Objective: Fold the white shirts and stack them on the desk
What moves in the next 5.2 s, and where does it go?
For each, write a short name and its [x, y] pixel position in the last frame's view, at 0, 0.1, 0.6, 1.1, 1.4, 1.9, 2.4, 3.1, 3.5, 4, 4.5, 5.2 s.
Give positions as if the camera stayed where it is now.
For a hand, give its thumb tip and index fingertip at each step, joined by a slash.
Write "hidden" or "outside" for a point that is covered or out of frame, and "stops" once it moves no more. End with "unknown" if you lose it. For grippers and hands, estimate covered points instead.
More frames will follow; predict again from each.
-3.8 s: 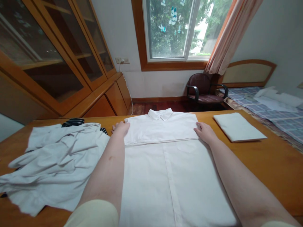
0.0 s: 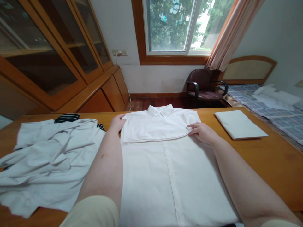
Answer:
left hand: [125, 120]/[125, 114] [125, 119]/[125, 114] [126, 117]/[127, 114] [128, 117]/[128, 114] [132, 118]/[130, 116] [131, 117]/[130, 115] [129, 117]/[129, 115] [128, 118]/[127, 115] [128, 118]/[127, 115] [125, 116]/[125, 114] [134, 129]/[131, 129] [129, 122]/[126, 121]
right hand: [195, 133]/[190, 136] [194, 133]/[188, 134] [192, 132]/[190, 134] [194, 133]/[190, 132] [195, 131]/[192, 131] [197, 133]/[195, 134] [193, 133]/[191, 130] [194, 134]/[195, 136] [202, 122]/[199, 123] [195, 130]/[194, 123] [189, 130]/[190, 122] [189, 129]/[192, 121]

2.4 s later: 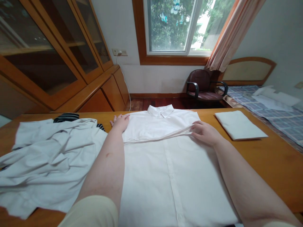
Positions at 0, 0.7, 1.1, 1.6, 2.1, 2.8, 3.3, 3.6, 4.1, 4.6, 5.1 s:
left hand: [129, 117]/[129, 115] [128, 118]/[127, 115] [128, 118]/[127, 115] [125, 116]/[125, 114] [134, 129]/[131, 129] [129, 122]/[126, 121] [123, 136]/[123, 134] [120, 146]/[119, 145] [118, 143]/[116, 138] [119, 139]/[118, 135] [117, 141]/[121, 138]
right hand: [193, 134]/[191, 131] [195, 135]/[196, 137] [203, 122]/[199, 124] [195, 131]/[194, 123] [190, 130]/[191, 122] stops

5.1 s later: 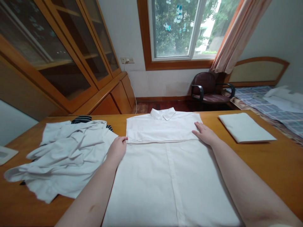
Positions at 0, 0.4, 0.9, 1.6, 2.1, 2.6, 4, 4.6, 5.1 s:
white collared button-up shirt: [169, 161] [169, 161] [170, 161] [170, 161] [170, 160] [170, 161] [173, 169] stops
left hand: [123, 140]/[127, 138] [139, 145]/[141, 136] [141, 145]/[140, 135] [137, 129]/[129, 124] [135, 128]/[127, 121] [133, 128]/[128, 120] [137, 150]/[132, 134] [130, 135]/[128, 124] [128, 151]/[132, 132]
right hand: [193, 131]/[195, 123] [193, 131]/[191, 123] [191, 132]/[191, 124] [201, 126]/[206, 121] [203, 122]/[204, 120] [203, 124]/[203, 125] [202, 144]/[199, 144] [214, 128]/[211, 125] [210, 133]/[206, 137]

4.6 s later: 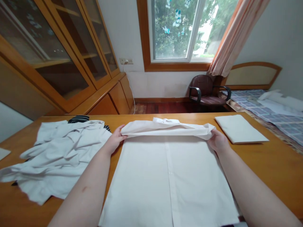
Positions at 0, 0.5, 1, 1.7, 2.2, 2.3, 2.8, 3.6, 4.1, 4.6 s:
white collared button-up shirt: [169, 168] [169, 169] [167, 158] [169, 164] [169, 165] [169, 166] [169, 168] [168, 168] [169, 167] [168, 164]
left hand: [128, 135]/[126, 124] [125, 152]/[130, 133] [131, 139]/[128, 125] [130, 138]/[133, 134] [133, 138]/[132, 145] [135, 143]/[135, 143] [124, 150]/[125, 151] [118, 152]/[121, 153] [150, 184]/[158, 178] [202, 177]/[197, 159]
right hand: [210, 129]/[207, 126] [206, 134]/[202, 137] [201, 134]/[202, 138] [206, 133]/[203, 132] [203, 141]/[207, 146] [201, 142]/[202, 145] [208, 146]/[207, 146] [206, 145]/[210, 148] [199, 142]/[198, 142] [201, 137]/[201, 136]

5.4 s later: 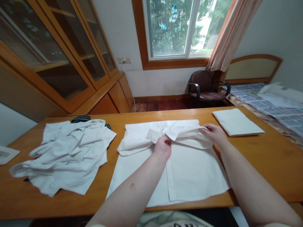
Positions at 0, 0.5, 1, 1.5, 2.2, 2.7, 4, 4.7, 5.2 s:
white collared button-up shirt: [169, 159] [168, 159] [167, 159] [167, 159] [167, 159] [166, 154] stops
left hand: [170, 138]/[169, 133] [172, 158]/[174, 153] [153, 146]/[148, 131] [149, 147]/[151, 147] [129, 136]/[123, 138] [131, 129]/[127, 129] [130, 130]/[131, 125] stops
right hand: [199, 130]/[200, 130] [198, 138]/[202, 143] [196, 146]/[197, 146] [196, 153]/[189, 140] [198, 132]/[203, 137] [196, 126]/[201, 128] [199, 134]/[204, 136] [202, 135]/[205, 138] [200, 127]/[204, 131]

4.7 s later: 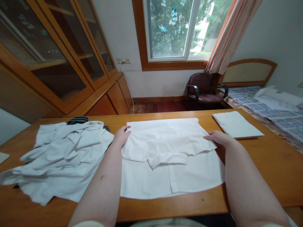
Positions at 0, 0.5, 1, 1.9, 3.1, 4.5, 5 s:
left hand: [130, 131]/[130, 127] [129, 132]/[129, 127] [130, 132]/[129, 126] [130, 131]/[129, 127] [181, 192]/[188, 173] unknown
right hand: [203, 138]/[205, 140] [201, 129]/[204, 133] [202, 125]/[201, 122] [193, 150]/[186, 133] [190, 132]/[186, 129] [205, 132]/[205, 134] [206, 131]/[207, 133]

